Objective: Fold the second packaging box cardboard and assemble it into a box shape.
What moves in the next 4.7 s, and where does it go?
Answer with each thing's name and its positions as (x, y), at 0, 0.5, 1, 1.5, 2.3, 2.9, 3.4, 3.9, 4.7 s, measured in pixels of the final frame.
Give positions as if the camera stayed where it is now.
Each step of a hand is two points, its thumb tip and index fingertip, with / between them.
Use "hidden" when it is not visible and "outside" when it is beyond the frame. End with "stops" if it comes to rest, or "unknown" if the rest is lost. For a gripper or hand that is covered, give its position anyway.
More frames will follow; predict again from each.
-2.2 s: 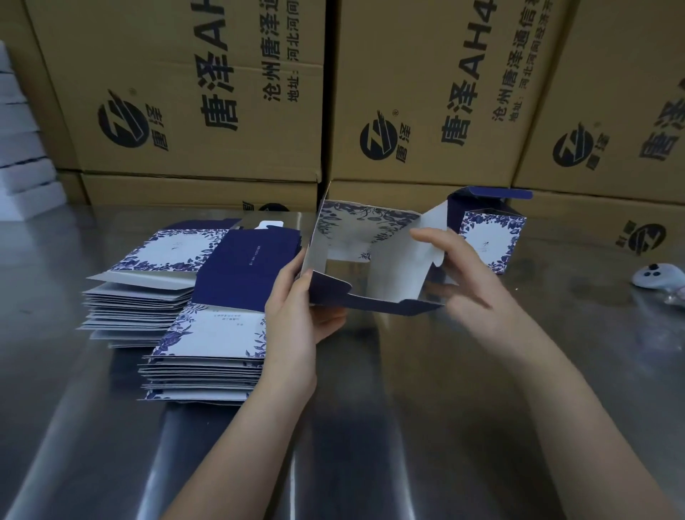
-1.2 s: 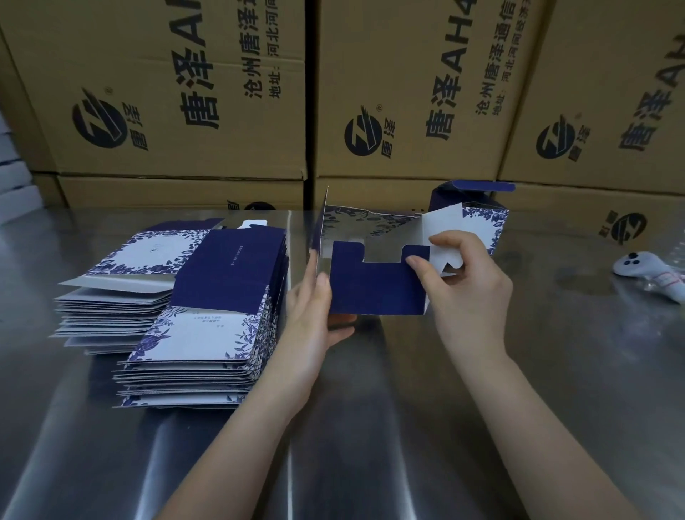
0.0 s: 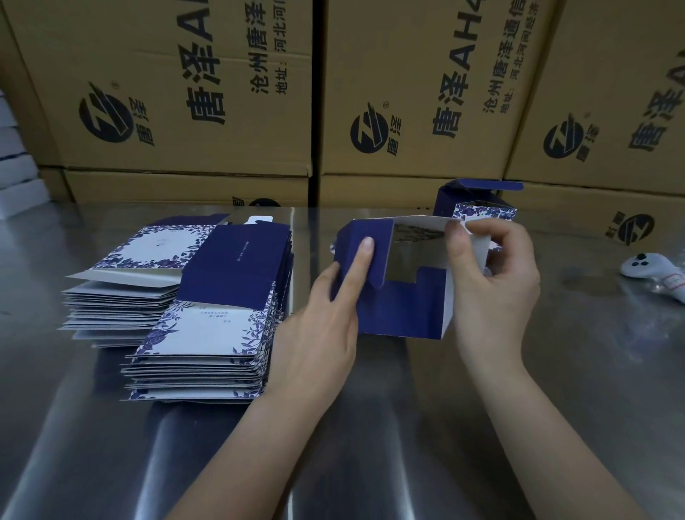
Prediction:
navy and white floral box: (394, 277) (391, 280) (380, 282) (371, 288) (366, 301) (366, 301) (373, 295) (366, 268) (354, 271)
left hand: (354, 301)/(360, 241) (381, 308)/(369, 242) (342, 281)/(341, 239) (335, 275)/(319, 217) (360, 297)/(321, 239) (357, 296)/(320, 238) (350, 289)/(325, 226) (344, 294)/(353, 236) (291, 257)/(308, 247)
right hand: (460, 225)/(467, 227) (456, 237)/(432, 226) (415, 262)/(415, 221) (397, 272)/(406, 222) (369, 302)/(391, 245) (369, 300)/(391, 245) (379, 279)/(384, 238) (363, 282)/(401, 237) (426, 256)/(393, 255)

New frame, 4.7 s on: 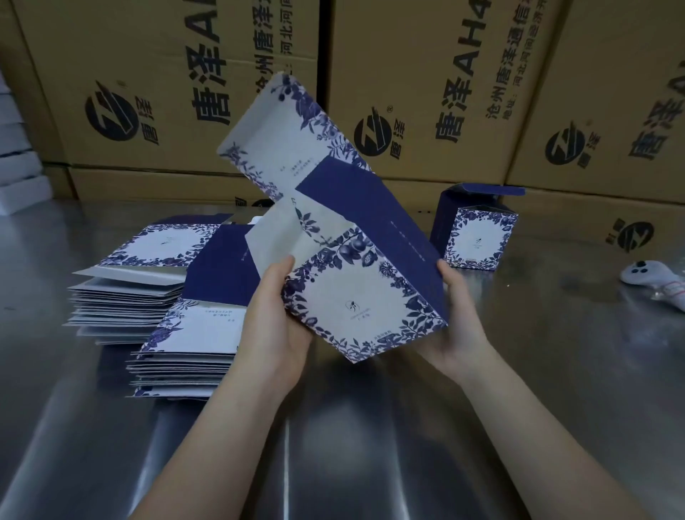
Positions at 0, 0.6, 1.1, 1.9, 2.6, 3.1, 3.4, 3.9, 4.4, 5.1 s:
navy and white floral box: (359, 273) (364, 275) (373, 268) (380, 271) (371, 278) (373, 279) (373, 275) (374, 276) (372, 275) (363, 273)
left hand: (296, 257)/(313, 248) (319, 275)/(303, 230) (334, 298)/(315, 247) (336, 307)/(322, 262) (326, 303)/(311, 260) (321, 312)/(311, 261) (326, 315)/(309, 262) (328, 315)/(311, 262) (326, 314)/(309, 259) (314, 292)/(286, 237)
right hand: (430, 260)/(397, 258) (388, 290)/(366, 288) (376, 277)/(369, 240) (333, 303)/(338, 320) (324, 291)/(325, 304) (330, 283)/(337, 289) (338, 272)/(341, 280) (337, 273)/(341, 289) (323, 284)/(331, 301) (448, 263)/(419, 266)

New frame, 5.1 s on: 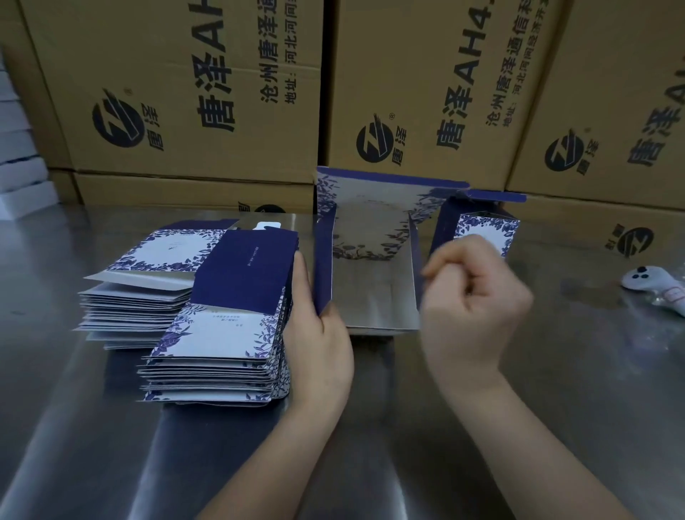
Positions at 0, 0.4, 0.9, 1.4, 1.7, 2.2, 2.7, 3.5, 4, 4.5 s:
navy and white floral box: (369, 279) (393, 307) (391, 325) (389, 326) (389, 326) (383, 328) stops
left hand: (321, 298)/(294, 243) (356, 279)/(345, 225) (351, 287)/(376, 272) (348, 292)/(361, 263) (351, 276)/(360, 272) (336, 293)/(342, 285) (336, 289)/(346, 272) (335, 285)/(345, 259) (340, 296)/(346, 280) (341, 295)/(347, 278)
right hand: (455, 270)/(427, 273) (428, 246)/(432, 224) (417, 259)/(422, 239) (413, 265)/(418, 242) (414, 266)/(421, 257) (414, 286)/(413, 272) (409, 285)/(405, 276) (411, 286)/(402, 268) (417, 298)/(410, 275) (414, 292)/(403, 270)

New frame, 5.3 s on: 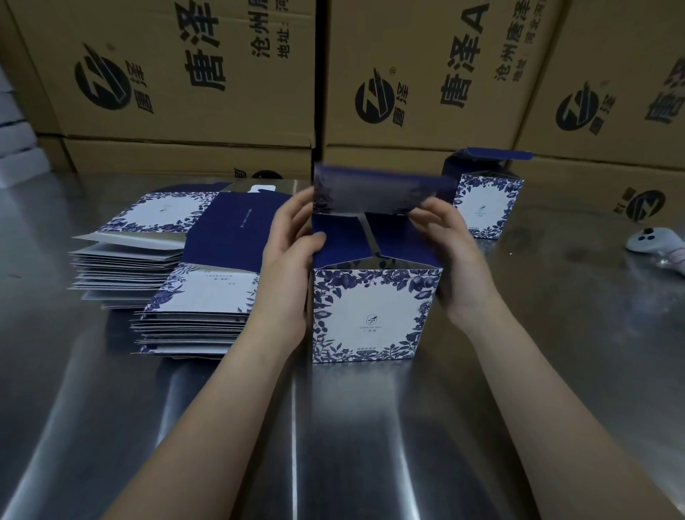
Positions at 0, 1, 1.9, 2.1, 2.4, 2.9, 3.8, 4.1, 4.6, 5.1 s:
navy and white floral box: (375, 281) (370, 268) (365, 265) (364, 265) (363, 264) (362, 263) (355, 259) (349, 258) (432, 239) (463, 218)
left hand: (318, 235)/(320, 190) (358, 244)/(363, 228) (346, 247)/(351, 235) (341, 244)/(351, 229) (349, 245)/(355, 228) (366, 249)/(369, 235) (339, 239)/(351, 213) (339, 237)/(351, 215) (383, 286)/(400, 278) (406, 319)/(423, 317)
right hand: (426, 227)/(413, 201) (394, 254)/(387, 234) (402, 250)/(393, 238) (410, 249)/(397, 240) (405, 250)/(398, 238) (386, 255)/(386, 242) (382, 245)/(375, 234) (360, 251)/(362, 228) (447, 225)/(452, 211) (485, 206)/(490, 197)

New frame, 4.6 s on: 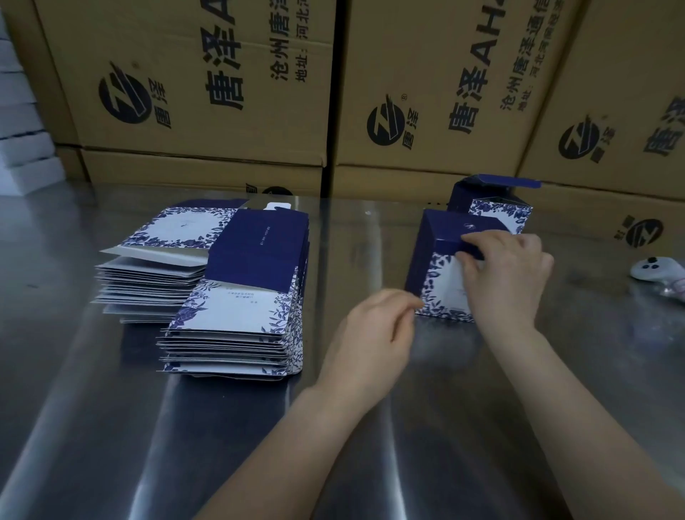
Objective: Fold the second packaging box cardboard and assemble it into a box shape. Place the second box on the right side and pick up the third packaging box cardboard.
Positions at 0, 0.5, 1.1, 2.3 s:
navy and white floral box: (455, 266) (479, 244) (475, 227) (491, 225)
navy and white floral box cardboard: (246, 271) (246, 271) (246, 271) (335, 289)
navy and white floral box: (492, 209) (492, 209) (477, 179) (489, 178)
left hand: (404, 309)/(421, 302) (427, 343)/(442, 341) (393, 301)/(406, 287) (385, 317)/(359, 301)
right hand: (465, 250)/(469, 237) (498, 232)/(502, 223) (466, 245)/(485, 209) (375, 271)/(354, 268)

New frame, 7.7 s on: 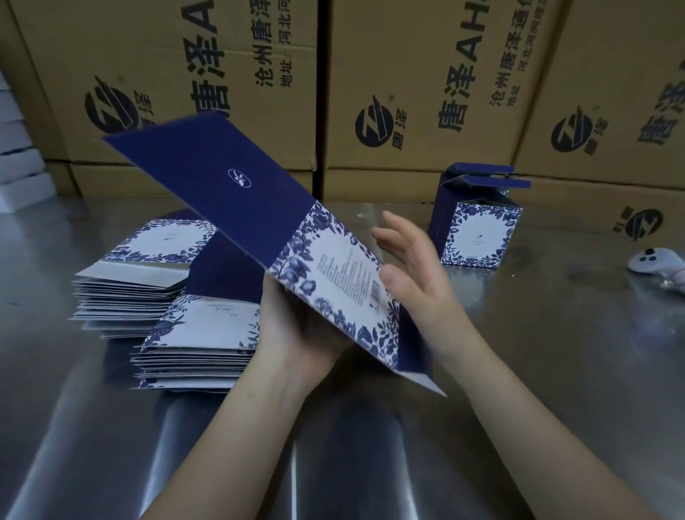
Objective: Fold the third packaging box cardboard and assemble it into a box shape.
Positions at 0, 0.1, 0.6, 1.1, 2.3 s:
navy and white floral box cardboard: (305, 255) (311, 256) (346, 250) (376, 227) (368, 250)
left hand: (292, 247)/(345, 247) (285, 247)/(338, 247) (315, 245)/(323, 241) (411, 311)/(330, 223) (297, 252)/(316, 244)
right hand: (374, 268)/(378, 215) (380, 268)/(385, 215) (419, 236)/(404, 226) (442, 232)/(415, 241) (440, 264)/(402, 237)

